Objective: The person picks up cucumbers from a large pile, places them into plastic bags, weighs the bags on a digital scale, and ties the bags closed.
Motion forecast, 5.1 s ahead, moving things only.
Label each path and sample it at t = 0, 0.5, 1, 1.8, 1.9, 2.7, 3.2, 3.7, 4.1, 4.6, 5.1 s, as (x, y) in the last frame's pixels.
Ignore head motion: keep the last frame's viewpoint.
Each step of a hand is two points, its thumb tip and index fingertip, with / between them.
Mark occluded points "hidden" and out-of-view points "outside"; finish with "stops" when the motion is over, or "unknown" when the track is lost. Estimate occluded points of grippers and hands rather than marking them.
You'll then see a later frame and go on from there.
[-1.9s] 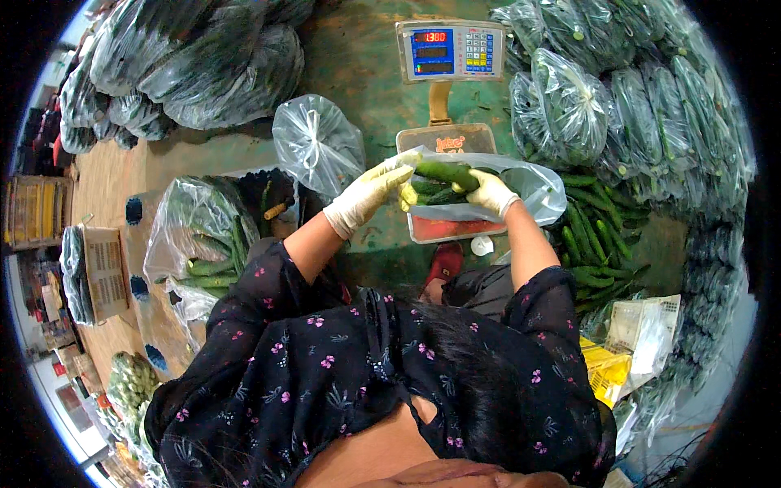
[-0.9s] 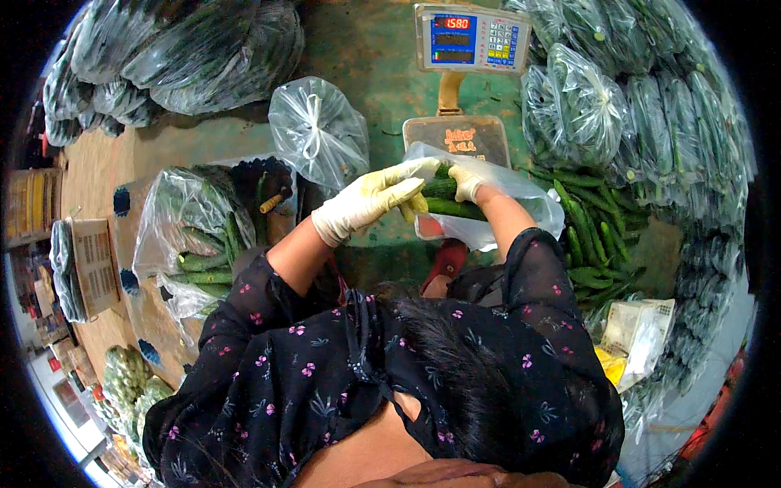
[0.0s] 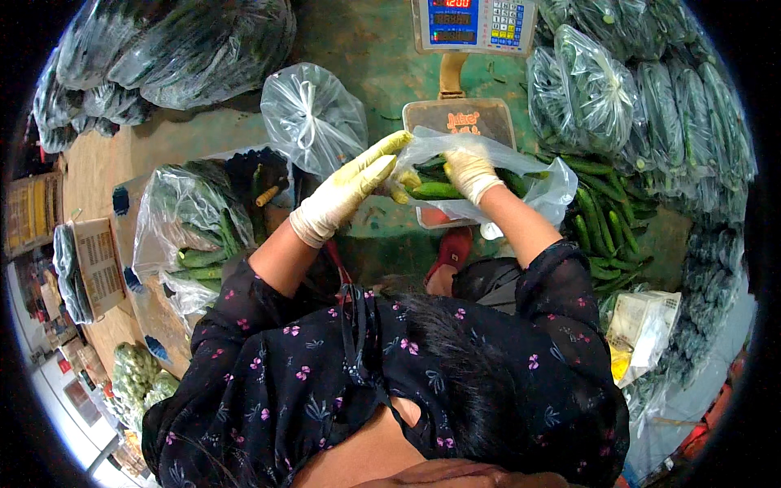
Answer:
small clear plastic bag of cucumbers: (482, 183) (482, 186) (480, 195) (473, 197) (472, 196) (483, 177) (487, 177) (483, 177) (478, 175) (472, 163) (472, 163)
green cucumber: (458, 190) (457, 203) (465, 213) (454, 217) (453, 217) hidden hidden hidden hidden hidden hidden
left hand: (391, 162)/(407, 142) (402, 166)/(419, 144) (408, 169)/(427, 151) (385, 180)/(409, 158) (383, 175)/(409, 153) (405, 146)/(419, 118) (380, 129)/(420, 112) (408, 154)/(419, 122) (335, 148)/(321, 100) (186, 279)/(189, 268) (191, 250)/(194, 245)
right hand: (449, 165)/(447, 155) (476, 196)/(484, 197) (493, 204)/(495, 191) (483, 221)/(490, 199) (483, 218)/(491, 196) (548, 207)/(560, 212) (548, 191)/(553, 185) (544, 187)/(543, 178) (549, 219)/(541, 198) (443, 256)/(437, 237) (433, 228)/(424, 209)

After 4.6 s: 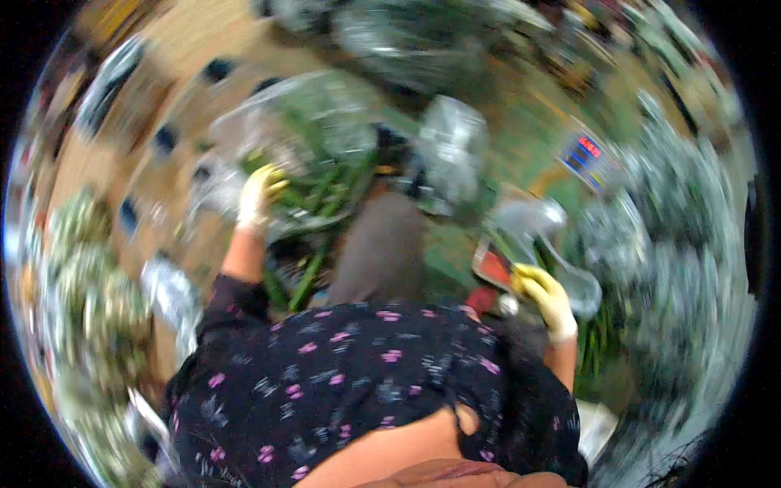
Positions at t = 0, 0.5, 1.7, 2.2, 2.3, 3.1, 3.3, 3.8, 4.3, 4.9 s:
small clear plastic bag of cucumbers: (537, 244) (537, 244) (537, 244) (537, 244) (537, 244) (537, 244) (537, 244) (537, 244) (539, 260) (526, 239)
dark bumpy cucumber: hidden (299, 154) (298, 166) (304, 130) (335, 125) (505, 230) (518, 222) (567, 275) (542, 253) hidden
left hand: (267, 169)/(273, 163) (277, 154)/(280, 153) (302, 154)/(312, 157) (314, 135)/(330, 112) (347, 138)/(363, 115) (503, 205)/(513, 199) (518, 243)/(528, 227) (540, 232)/(546, 189) (537, 229)/(541, 220) (310, 152)/(309, 154)
right hand: (524, 282)/(519, 271) (531, 260)/(524, 248) (511, 239)/(506, 228) (425, 189)/(415, 172) (400, 190)/(394, 173) (522, 308)/(527, 303) (505, 315)/(509, 315) (559, 320)/(574, 300) (545, 267)/(553, 254) (569, 289)/(571, 280)

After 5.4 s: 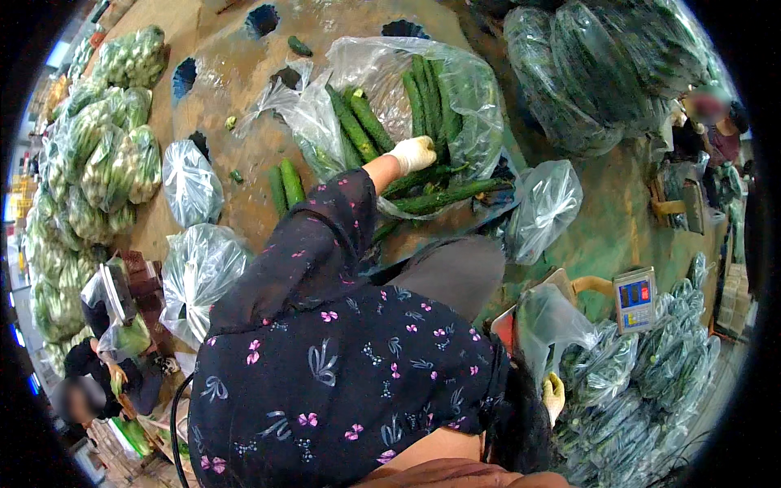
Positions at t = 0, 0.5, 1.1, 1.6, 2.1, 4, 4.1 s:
long thin cucumber: (449, 195) (449, 195) (456, 192) (423, 194) hidden hidden hidden
left hand: (435, 155)/(431, 149) (404, 155)/(396, 137) (462, 211)/(458, 186) (382, 134)/(371, 132) (477, 118)/(459, 115) (395, 146)/(379, 122) (404, 148)/(391, 123)
right hand: (546, 382)/(552, 375) (551, 368)/(555, 359) (545, 363)/(548, 354) (541, 357)/(546, 347) (540, 356)/(546, 346) (525, 313)/(532, 292) (526, 313)/(532, 293)

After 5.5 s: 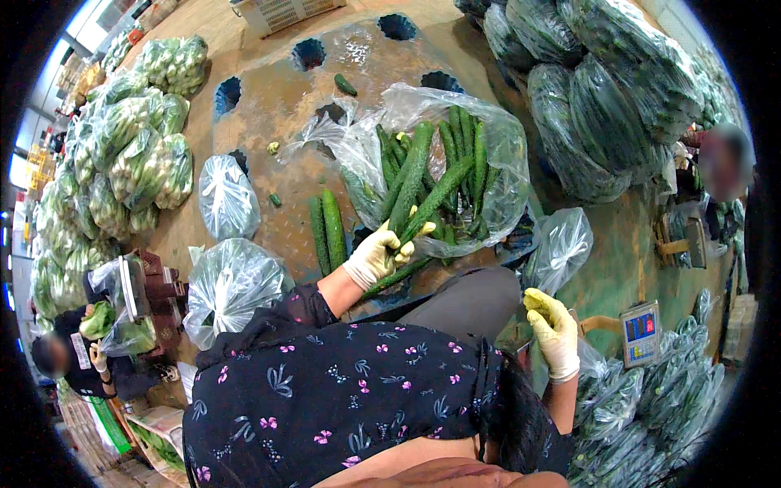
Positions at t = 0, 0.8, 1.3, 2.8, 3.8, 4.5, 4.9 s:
tapered green cucumber: (437, 198) (484, 220) (562, 253) hidden hidden hidden hidden
long bumpy cucumber: (411, 178) (455, 191) (404, 165) (410, 162) (410, 162) hidden hidden
slender curved cucumber: (394, 189) (377, 166) stops
thick glossy cucumber: hidden hidden hidden hidden (450, 153) (463, 170) (445, 171)
left hand: (398, 245)/(416, 208) (416, 276)/(444, 234) (415, 212)/(399, 185) (459, 192)/(459, 192) (455, 197)/(448, 173) (474, 210)/(480, 193) (459, 210)/(465, 197)
right hand: (531, 316)/(534, 294) (482, 217)/(474, 208) (572, 253)/(549, 217) (547, 292)/(537, 283) (561, 316)/(552, 306) (560, 299)/(550, 287) (556, 302)/(547, 289)

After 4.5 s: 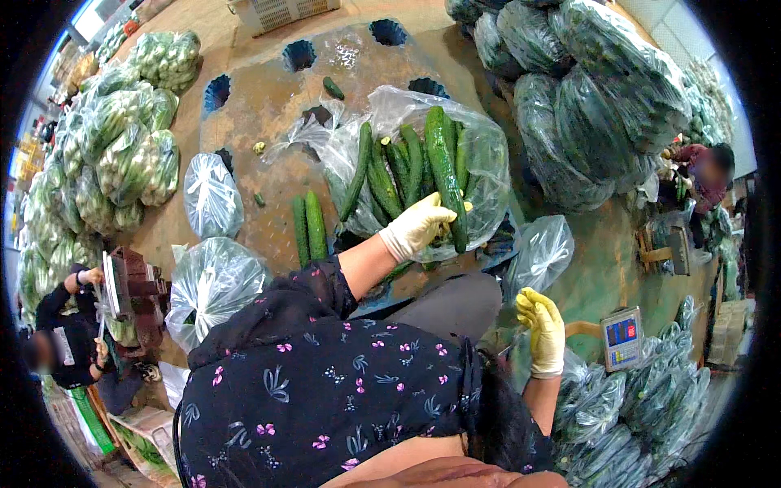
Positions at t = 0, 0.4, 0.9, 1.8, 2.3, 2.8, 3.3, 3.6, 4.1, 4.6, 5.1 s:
thick glossy cucumber: (444, 174) (427, 175) (423, 177) (411, 156) stops
long green cucumber: hidden hidden hidden (447, 149) (447, 149) (447, 149) (444, 158) (425, 168) (443, 201) (454, 204) (483, 227)
left hand: (454, 215)/(461, 198) (439, 215)/(446, 202) (432, 225)/(439, 207) (447, 186)/(449, 185) (440, 180)/(440, 180) (436, 195)/(435, 188) (441, 180)/(436, 167) (423, 179)/(423, 166) (440, 257)/(452, 224) (455, 196)/(464, 178) (478, 195)/(474, 170)
right hand: (539, 303)/(530, 292) (535, 306)/(527, 293) (534, 301)/(526, 289) (535, 305)/(527, 295) (535, 305)/(527, 296) (529, 312)/(521, 302) (533, 316)/(524, 307) (531, 305)/(521, 294) (488, 282)/(477, 268) (485, 284)/(465, 278) (505, 316)/(495, 316)

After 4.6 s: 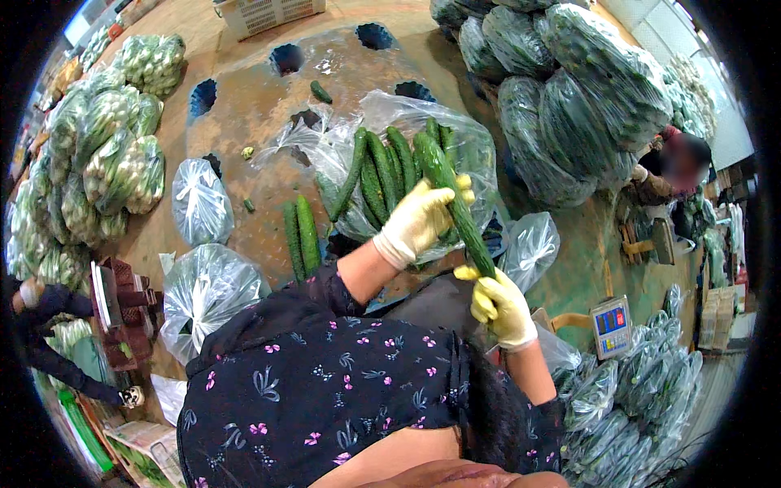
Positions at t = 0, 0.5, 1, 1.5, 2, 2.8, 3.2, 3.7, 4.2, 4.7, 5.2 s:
small clear plastic bag of cucumbers: (547, 351) (547, 351) (547, 351) (547, 351) (541, 385) (542, 357) stops
long green cucumber: (455, 205) (482, 226) (454, 181) (542, 295) (566, 406) hidden hidden hidden hidden hidden hidden
large light green cucumber: hidden hidden hidden hidden hidden (454, 171) (454, 171) (454, 171) (453, 177) (414, 157) (433, 182)
dark green cucumber: hidden hidden hidden hidden hidden (447, 167) (447, 167) (440, 153) (437, 157) (398, 152) (413, 186)
left hand: (457, 198)/(463, 180) (478, 196)/(473, 173) (422, 135)/(428, 138) (551, 283)/(556, 270) (550, 363)/(564, 342) (551, 294)/(557, 279) (429, 194)/(433, 196) (448, 178)/(447, 181) (459, 188)/(449, 182) (419, 166)/(415, 165) (435, 205)/(440, 203)
right hand: (485, 280)/(465, 275) (503, 311)/(492, 311) (486, 286)/(483, 272) (514, 331)/(523, 307) (549, 397)/(564, 388) (545, 391)/(556, 388) (540, 382)/(549, 375) (547, 374)/(556, 362) (546, 364)/(553, 356) (570, 351)/(580, 336) (447, 252)/(470, 204)

